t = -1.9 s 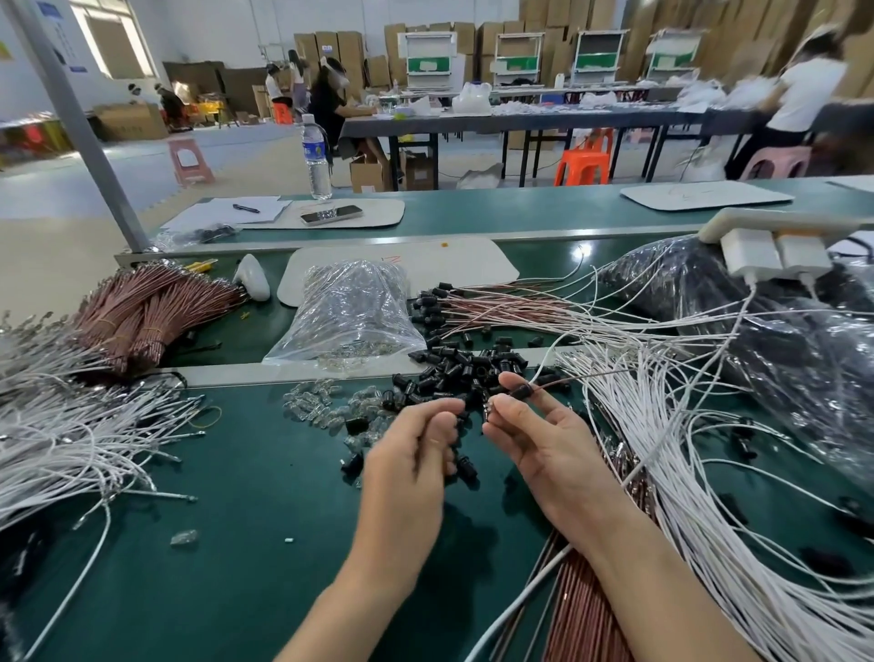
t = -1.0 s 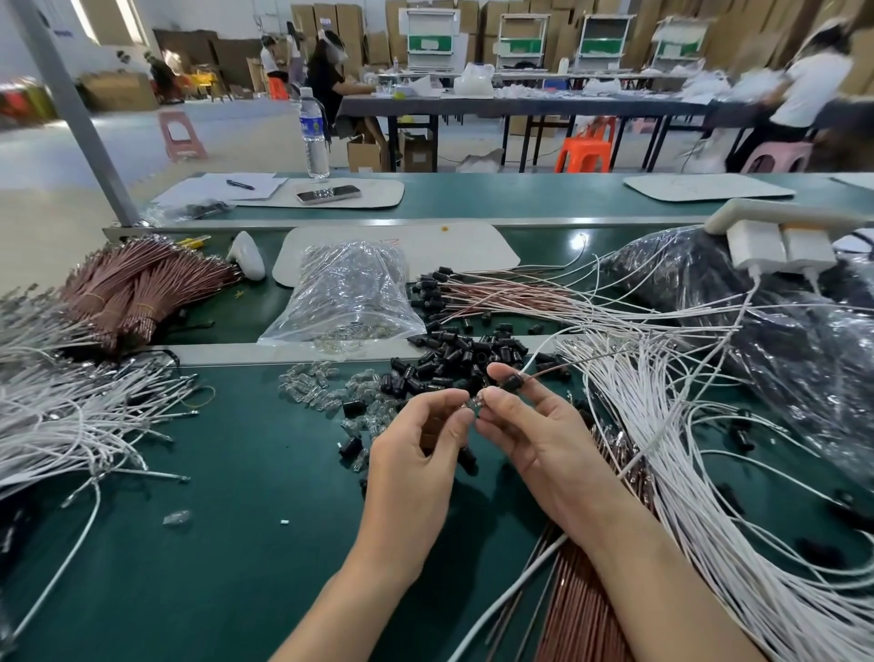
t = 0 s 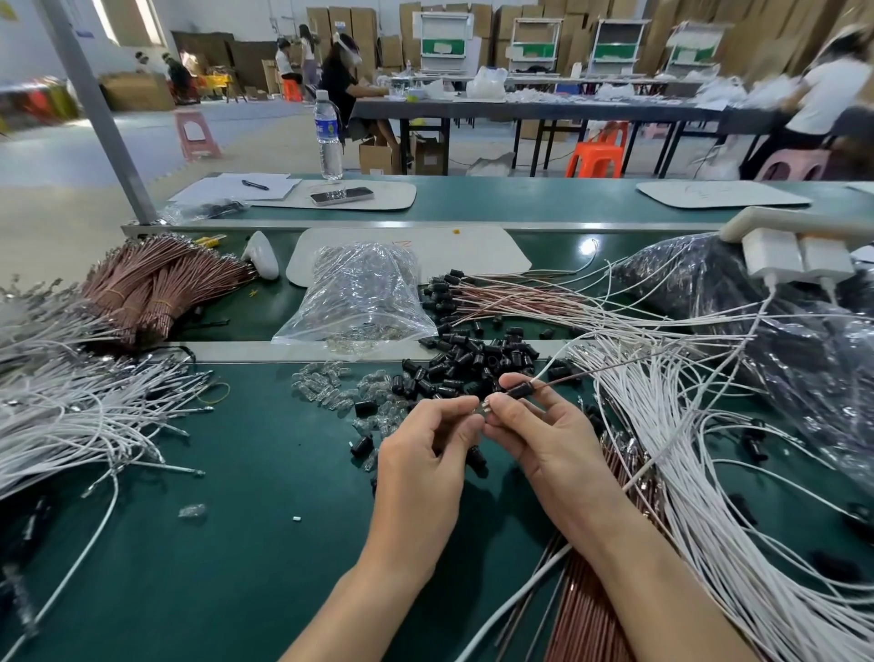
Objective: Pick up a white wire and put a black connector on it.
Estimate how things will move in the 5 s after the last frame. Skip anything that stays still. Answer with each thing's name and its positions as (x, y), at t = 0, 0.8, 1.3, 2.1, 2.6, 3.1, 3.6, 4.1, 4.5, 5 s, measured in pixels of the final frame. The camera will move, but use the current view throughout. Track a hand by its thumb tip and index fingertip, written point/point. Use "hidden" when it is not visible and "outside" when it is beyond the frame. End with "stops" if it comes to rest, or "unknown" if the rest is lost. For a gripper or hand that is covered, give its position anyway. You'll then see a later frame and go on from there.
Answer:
white and brown wire pair with black connector: (526, 388) (522, 392) (515, 388) (502, 398) (501, 402) (494, 410) (491, 389) (466, 371) (533, 276) hidden
left hand: (475, 418)/(482, 400) (476, 421)/(477, 399) (476, 426)/(473, 414) (464, 424)/(473, 406) (475, 412)/(466, 397) (458, 409)/(462, 417) (429, 396)/(442, 398) (335, 384)/(364, 374) (452, 205)/(444, 201) (586, 447)/(547, 475)
right hand: (497, 404)/(495, 381) (495, 408)/(491, 387) (500, 389)/(475, 384) (489, 393)/(452, 397) (484, 404)/(485, 401) (496, 393)/(477, 409) (511, 379)/(496, 380) (557, 359)/(529, 352) (634, 203)/(609, 228) (668, 340)/(647, 325)

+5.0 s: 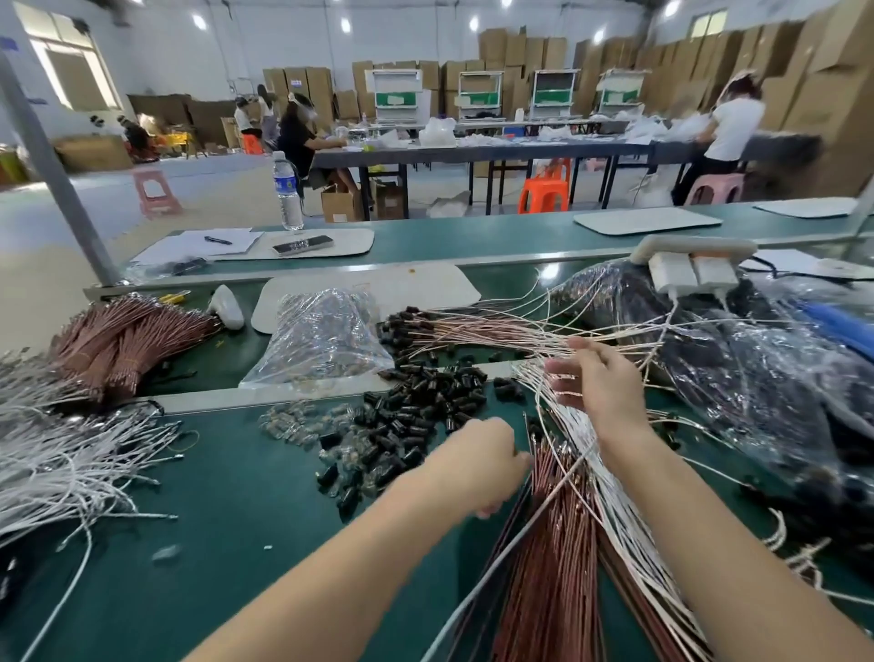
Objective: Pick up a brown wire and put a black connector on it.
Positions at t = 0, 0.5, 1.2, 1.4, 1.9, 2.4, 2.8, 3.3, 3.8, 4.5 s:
brown wire: hidden hidden hidden (523, 483) (399, 390) (343, 420) (376, 407) (383, 415) (400, 414) (406, 421)
black connector: hidden hidden hidden hidden hidden hidden (474, 395) (486, 391) (472, 393) (436, 413)
dark brown wire: hidden hidden (476, 595) (435, 580) (439, 535) stops
left hand: (524, 452)/(494, 481) (525, 459)/(516, 482) (525, 486)/(506, 496) (509, 484)/(497, 492) (316, 352)/(332, 365) (282, 428)/(296, 423) (323, 420)/(332, 416) (333, 427)/(344, 422) (341, 427)/(350, 424) (372, 430)/(376, 423)
right hand: (584, 352)/(566, 342) (582, 370)/(564, 361) (577, 389)/(564, 369) (580, 388)/(567, 367) (496, 405)/(480, 393) (467, 417)/(463, 403) (475, 400)/(472, 387) (490, 390)/(478, 382) (478, 398)/(475, 382) (436, 419)/(433, 398)

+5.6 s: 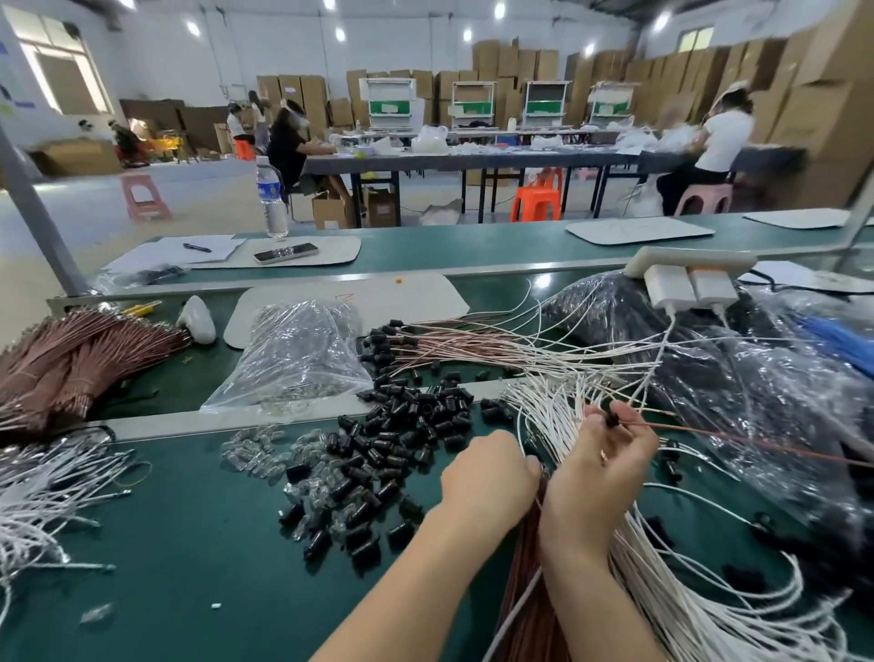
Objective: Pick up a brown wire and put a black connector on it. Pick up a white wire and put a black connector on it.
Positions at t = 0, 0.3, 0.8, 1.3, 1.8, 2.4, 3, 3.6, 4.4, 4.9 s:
brown wire: (731, 437) (740, 438) (692, 412) (642, 396) (556, 397) (524, 385) (513, 392) (455, 432) (444, 460) (452, 460)
black connector: (610, 415) (615, 416) (575, 410) (544, 414) (485, 419) (466, 430) (464, 431) (431, 446) (392, 474) (383, 473)
white wire: (520, 426) (506, 405) (304, 467) (294, 487) (249, 529) (265, 522) (261, 523) (248, 523) (259, 536) (254, 533)
left hand: (527, 457)/(508, 480) (513, 415)/(505, 451) (200, 396)/(221, 416) (407, 571)/(426, 532) (372, 481)/(372, 488) (381, 495)/(381, 497) (378, 493)/(377, 497) (364, 479)/(357, 493) (372, 487)/(381, 471) (370, 480)/(378, 473)
right hand: (603, 416)/(615, 403) (605, 410)/(617, 398) (565, 405)/(572, 397) (534, 412)/(536, 399) (485, 429)/(478, 405) (470, 430)/(448, 416) (462, 432)/(441, 417) (433, 449)/(417, 428) (394, 492)/(380, 457) (406, 465)/(395, 466)

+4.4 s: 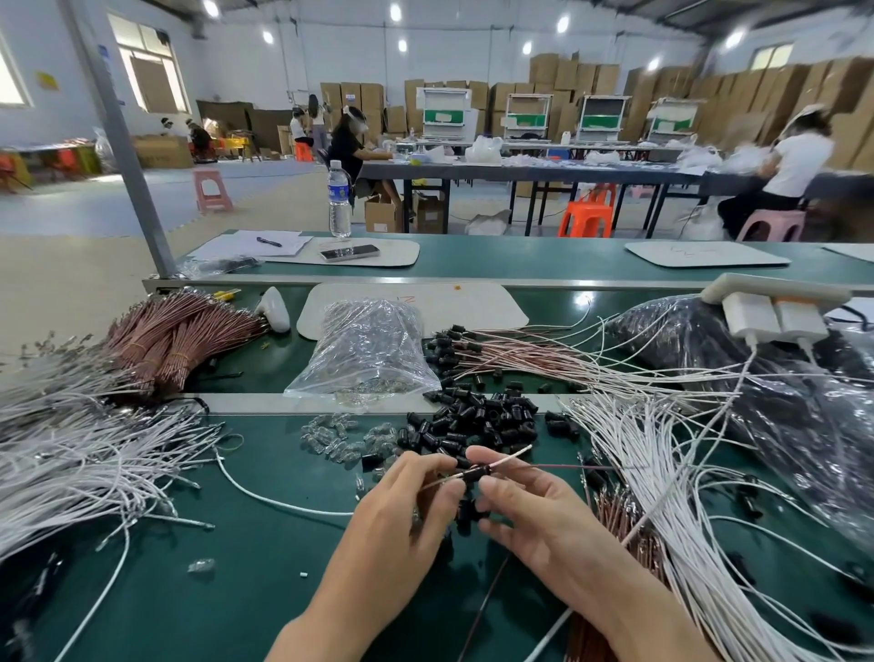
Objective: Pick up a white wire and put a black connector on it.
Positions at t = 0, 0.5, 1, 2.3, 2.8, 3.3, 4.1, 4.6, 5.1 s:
brown wire: (526, 465) (532, 466) (523, 458) (467, 436) (450, 430) (430, 388) (555, 443) stops
black connector: (474, 472) (464, 471) (458, 471) (386, 441) (366, 437) (332, 413) (482, 471) stops
white wire: (351, 515) (345, 511) (343, 506) (543, 423) (529, 411) (513, 402) (590, 471) (591, 463) (591, 461)
left hand: (457, 483)/(462, 468) (452, 476)/(458, 470) (448, 479)/(454, 468) (371, 457)/(380, 434) (353, 448)/(364, 434) (330, 432)/(340, 428) (454, 482)/(457, 475) (451, 481)/(459, 489) (450, 485)/(459, 496)
right hand: (478, 490)/(459, 455) (489, 466)/(473, 466) (511, 450)/(498, 450) (690, 411)/(674, 411) (658, 412)/(614, 401) (526, 442)/(515, 423) (496, 458)/(480, 449) stops

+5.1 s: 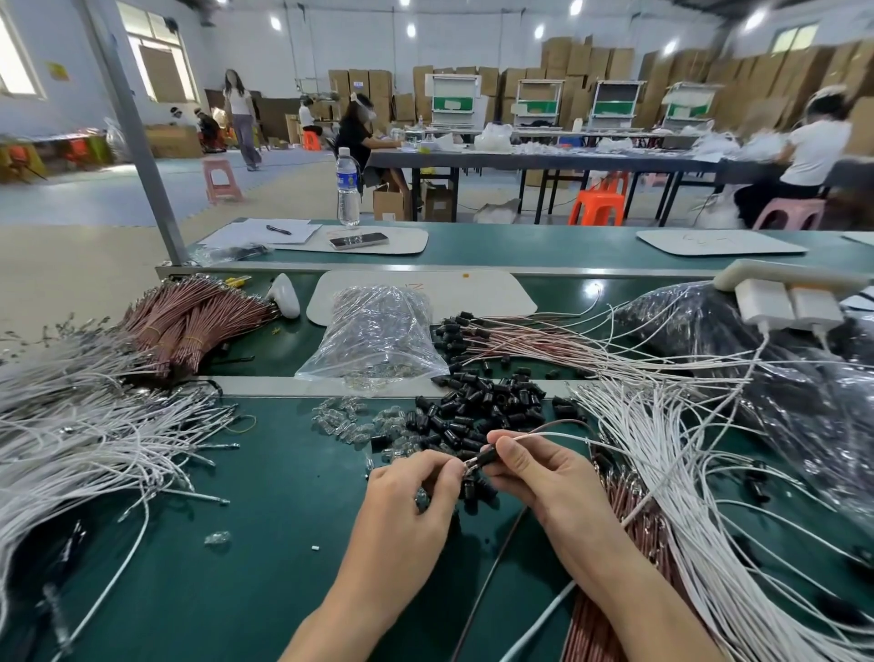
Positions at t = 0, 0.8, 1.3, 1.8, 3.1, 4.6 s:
brown wire: (563, 422) (560, 425) (561, 426) (562, 416) (562, 418) (621, 420)
black connector: (488, 456) (482, 458) (488, 454) (495, 452) (494, 450) (550, 438)
white wire: (597, 442) (594, 450) (590, 450) (587, 432) (588, 429) (625, 426)
left hand: (457, 465)/(465, 475) (456, 464)/(462, 485) (446, 463)/(453, 494) (457, 469)/(465, 494) (459, 471)/(463, 484) (443, 479)/(445, 472)
right hand: (499, 439)/(483, 432) (493, 439)/(482, 441) (474, 463)/(480, 441) (471, 470)/(477, 434) (468, 465)/(474, 422) (513, 440)/(525, 406)

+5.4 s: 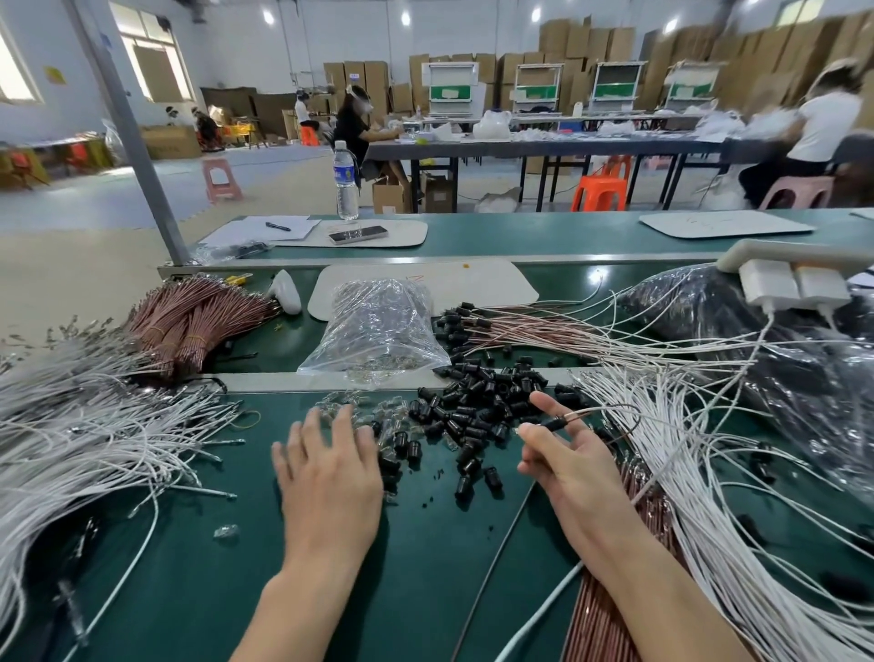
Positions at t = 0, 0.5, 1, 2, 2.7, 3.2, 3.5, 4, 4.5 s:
brown wire: (625, 405) (624, 407) (624, 406) (584, 420) (583, 423) (586, 421) (586, 419) (590, 416) (584, 420)
black connector: (553, 424) (552, 424) (548, 424) (519, 437) stops
white wire: (628, 412) (627, 412) (624, 413) (598, 420) (596, 422) (597, 421) (596, 420) (600, 417) (593, 420)
left hand: (360, 429)/(345, 407) (385, 457)/(405, 418) (392, 444)/(399, 427) (460, 449)/(463, 428) (468, 454)/(473, 440) stops
right hand: (518, 427)/(527, 395) (514, 428)/(524, 394) (513, 429)/(518, 394) (492, 448)/(479, 420) (495, 444)/(481, 420) (494, 447)/(482, 425) stops

